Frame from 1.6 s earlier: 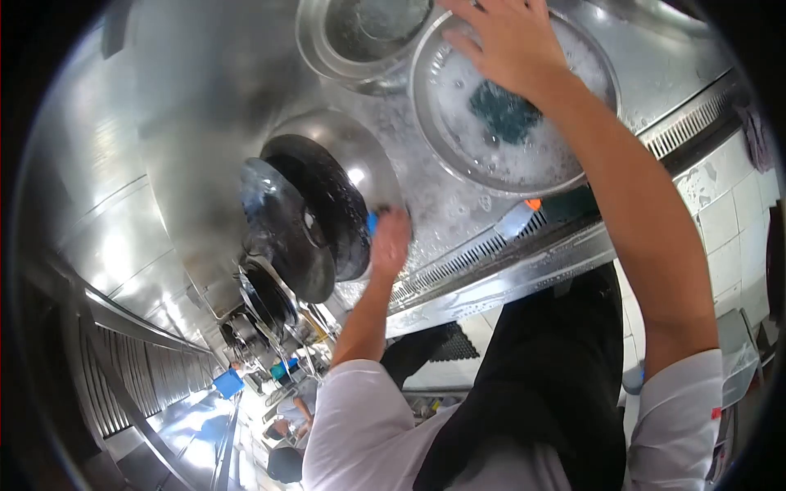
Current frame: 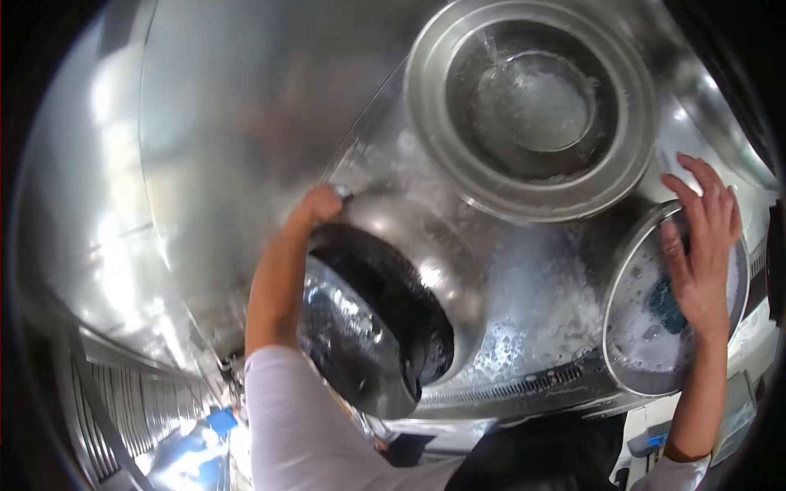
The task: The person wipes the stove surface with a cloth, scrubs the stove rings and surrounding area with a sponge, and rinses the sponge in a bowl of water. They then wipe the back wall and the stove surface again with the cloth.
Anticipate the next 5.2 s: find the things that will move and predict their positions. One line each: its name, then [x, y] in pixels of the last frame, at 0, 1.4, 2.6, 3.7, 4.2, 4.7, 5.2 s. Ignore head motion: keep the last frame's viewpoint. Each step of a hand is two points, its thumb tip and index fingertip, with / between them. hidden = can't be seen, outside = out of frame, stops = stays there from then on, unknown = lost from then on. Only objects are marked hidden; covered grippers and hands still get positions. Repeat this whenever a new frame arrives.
blue and black scrubbing tool: [343, 194] [311, 208] [442, 283] [454, 314] [674, 413] [669, 385] [663, 361]
soapy green scouring pad: [667, 304] [667, 304] [667, 304] [667, 304] [667, 304] [700, 309] [674, 255]
left hand: [332, 210]/[339, 203] [316, 215]/[314, 214] [484, 283]/[477, 270] [486, 331]/[484, 316] [635, 433]/[678, 424] [680, 328]/[699, 278] [667, 240]/[658, 231]
right hand: [668, 222]/[678, 182] [663, 219]/[675, 170] [692, 234]/[697, 194] [708, 327]/[724, 283] [692, 336]/[713, 298] [711, 304]/[722, 271] [761, 300]/[759, 255]

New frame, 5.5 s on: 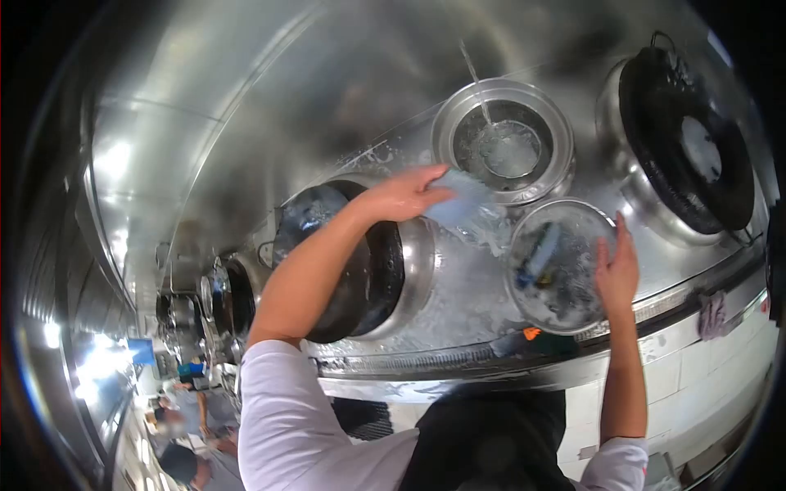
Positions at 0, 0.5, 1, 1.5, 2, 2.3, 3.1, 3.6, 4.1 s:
soapy green scouring pad: [457, 196] [336, 173] [377, 210] [425, 255] [427, 313] [416, 308] [386, 296] [404, 326] [389, 329]
left hand: [450, 198]/[464, 181] [333, 178]/[337, 178] [336, 174]/[334, 175] [428, 268]/[430, 257] [429, 312]/[430, 307] [548, 284]/[557, 270] [413, 309]/[411, 294] [399, 325]/[385, 327] [393, 324]/[379, 333]
right hand: [604, 235]/[619, 212] [601, 231]/[614, 210] [603, 232]/[618, 214] [609, 235]/[619, 218] [618, 249]/[623, 221] [616, 244]/[616, 218] [611, 254]/[612, 220] stops

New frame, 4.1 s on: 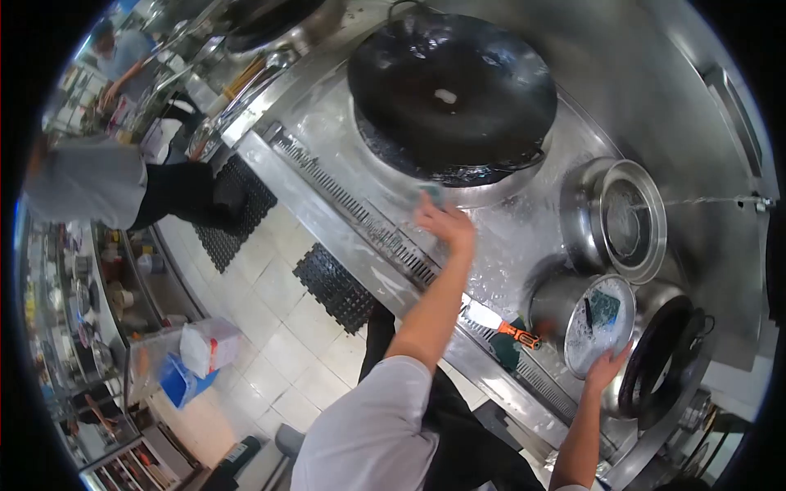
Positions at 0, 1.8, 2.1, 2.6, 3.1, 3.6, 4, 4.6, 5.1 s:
steel pot of soapy water: [589, 323] [588, 333] [566, 283] [569, 280] [562, 279] stops
soapy green scouring pad: [431, 195] [359, 180] [541, 260] [550, 267] [556, 272] [561, 276] [577, 271] [576, 280] hidden
dark green scouring cloth: [506, 347] [506, 347] [506, 347] [506, 347] [509, 337] [515, 355] [544, 367] [578, 299] [499, 257]
left hand: [438, 196]/[418, 187] [354, 185]/[361, 182] [521, 252]/[549, 242] [547, 278]/[565, 260] [533, 287]/[534, 271] [549, 282]/[560, 260] [581, 286]/[580, 252] [586, 269]/[592, 260] [567, 254]/[554, 241]
right hand: [612, 347]/[632, 337] [580, 365]/[596, 361] [597, 318]/[620, 302] [579, 310]/[591, 294] [499, 345]/[526, 344] [527, 356]/[529, 353] [555, 375]/[555, 379] [599, 285]/[601, 273] [547, 288]/[558, 278]

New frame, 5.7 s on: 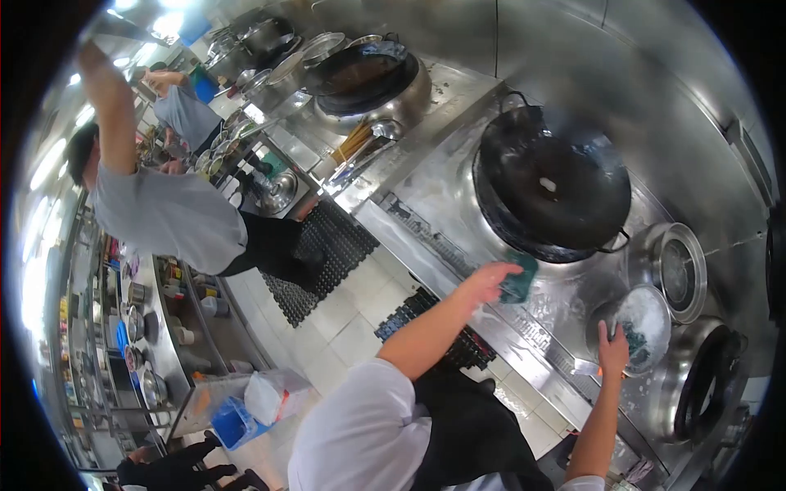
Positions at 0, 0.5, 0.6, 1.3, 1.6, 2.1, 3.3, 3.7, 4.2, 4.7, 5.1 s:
dark green scouring cloth: [517, 279] [384, 186] [386, 188] [429, 173] [465, 135] [481, 121] [470, 127] [497, 107] [520, 104] [538, 118] [515, 116]
left hand: [519, 265]/[524, 263] [380, 191]/[397, 184] [382, 192]/[392, 183] [432, 188]/[441, 173] [460, 156]/[470, 140] [475, 134]/[484, 122] [468, 143]/[471, 133] [493, 114]/[498, 110] [518, 107]/[524, 103] [529, 123]/[542, 126] [503, 124]/[517, 126]
right hand: [606, 317]/[616, 317] [614, 312]/[622, 316] [615, 311]/[623, 315] [616, 323]/[623, 328] [618, 320]/[624, 326] [617, 325]/[622, 331] [616, 318]/[619, 328] [613, 360]/[621, 365] [610, 361]/[618, 363] [614, 339]/[618, 348] [613, 349]/[617, 354]

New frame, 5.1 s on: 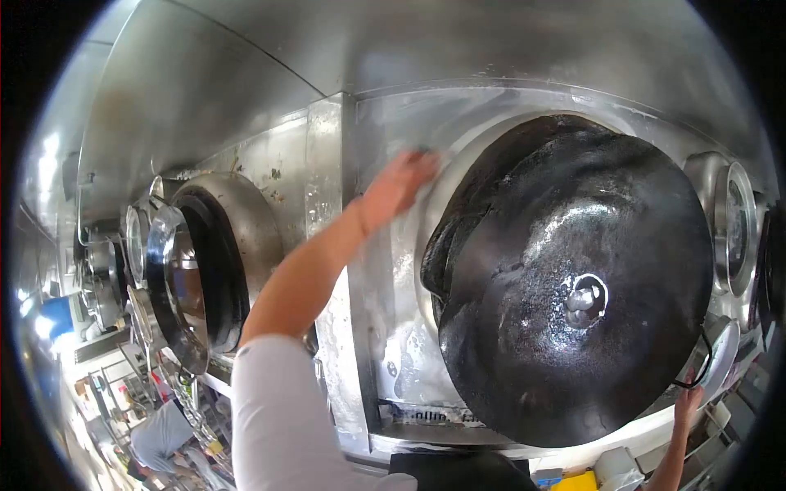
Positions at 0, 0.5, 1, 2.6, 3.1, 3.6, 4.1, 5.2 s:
dark green scouring cloth: [426, 160] [400, 225] [382, 219] [343, 186] [349, 286] [358, 352] [387, 410] [628, 473]
left hand: [417, 187]/[442, 171] [389, 238]/[413, 221] [392, 234]/[390, 217] [364, 208]/[365, 190] [346, 284]/[359, 268] [347, 344]/[365, 333] [390, 413]/[398, 400] [631, 478]/[643, 456]
right hand: [688, 376]/[692, 367] [686, 378]/[691, 370] [687, 373]/[692, 371] [687, 379]/[697, 372] [686, 377]/[696, 370] [688, 367]/[691, 364] [681, 392]/[680, 394] [647, 442]/[655, 425]

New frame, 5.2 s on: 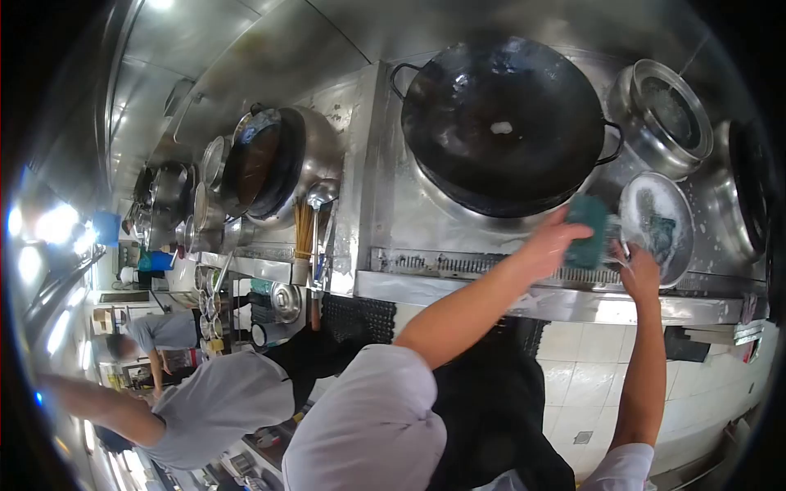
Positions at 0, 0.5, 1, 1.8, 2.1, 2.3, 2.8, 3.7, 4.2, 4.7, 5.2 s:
dark green scouring cloth: [586, 232] [365, 221] [361, 218] [401, 199] [461, 237] [389, 195] [386, 218] [392, 241] [413, 257] [416, 257] [411, 214]
left hand: [589, 229]/[592, 208] [367, 232]/[379, 218] [375, 224]/[381, 214] [419, 202]/[417, 187] [465, 249]/[473, 233] [388, 199]/[393, 195] [388, 226]/[391, 218] [389, 241]/[394, 231] [406, 262]/[409, 246] [417, 252]/[418, 238] [435, 260]/[437, 256]
right hand: [616, 241]/[627, 245] [616, 220]/[627, 231] [619, 225]/[628, 239] [618, 222]/[627, 238] [616, 220]/[625, 237] [615, 220]/[623, 235] stops

